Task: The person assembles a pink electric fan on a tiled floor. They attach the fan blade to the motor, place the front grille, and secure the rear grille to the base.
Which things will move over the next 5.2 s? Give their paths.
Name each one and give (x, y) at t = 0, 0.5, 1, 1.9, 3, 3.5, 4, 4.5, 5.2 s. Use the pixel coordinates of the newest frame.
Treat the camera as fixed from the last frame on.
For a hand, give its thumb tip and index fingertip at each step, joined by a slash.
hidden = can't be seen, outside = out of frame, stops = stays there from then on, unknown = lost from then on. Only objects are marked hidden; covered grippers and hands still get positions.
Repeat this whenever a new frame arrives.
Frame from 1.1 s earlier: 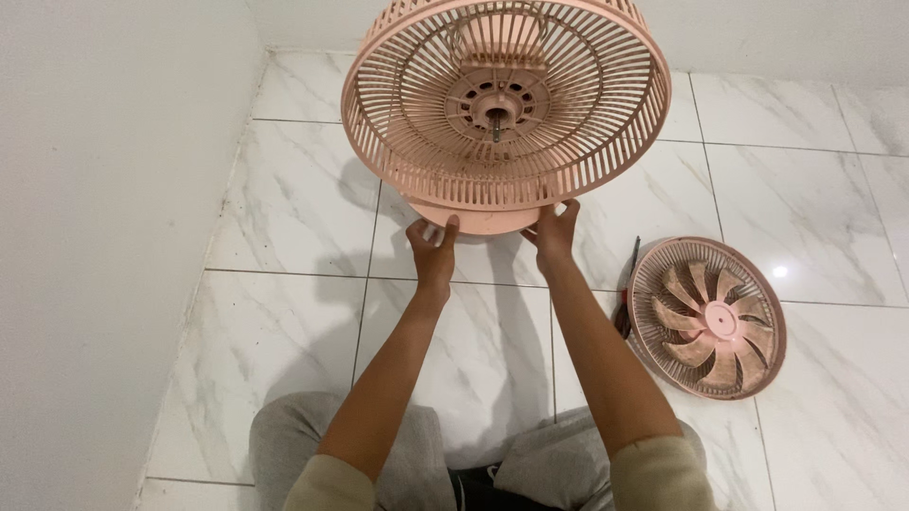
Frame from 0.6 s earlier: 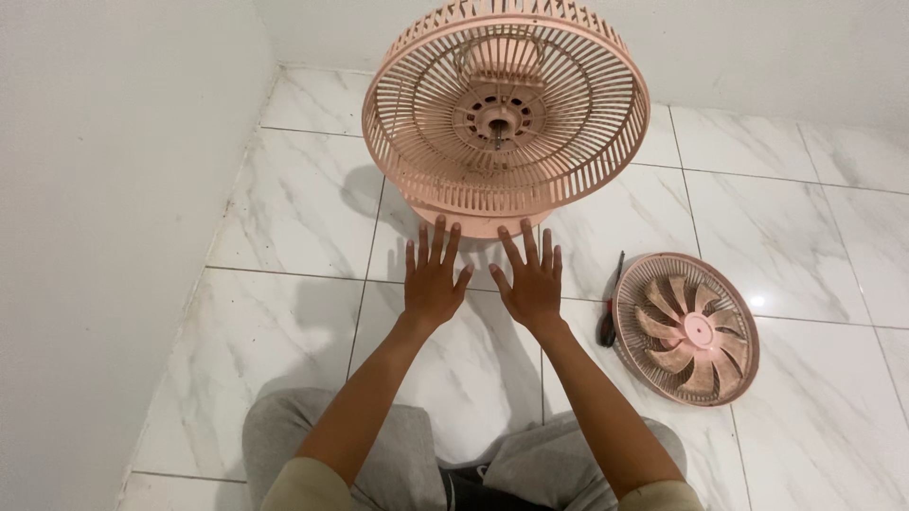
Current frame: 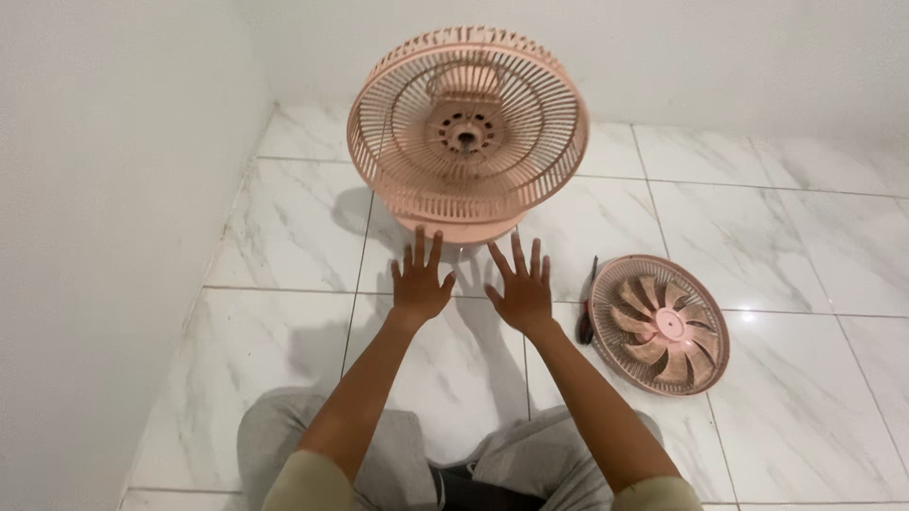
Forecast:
pink fan blade: (670, 325) (670, 325) (670, 325) (680, 327) (677, 283) (599, 274) (508, 256) (481, 214) (479, 187)
left hand: (453, 276)/(438, 232) (560, 288)/(577, 252) (625, 341)/(640, 311) (657, 340)/(664, 310) (655, 303)/(666, 255) (573, 299)/(585, 248) (489, 276)/(486, 235) (456, 234)/(456, 196) (461, 213)/(457, 166)
right hand: (485, 288)/(492, 241) (615, 323)/(632, 282) (695, 377)/(724, 345) (679, 345)/(704, 339) (663, 309)/(709, 275) (592, 301)/(629, 260) (513, 276)/(535, 237) (493, 233)/(506, 199) (497, 202)/(506, 174)

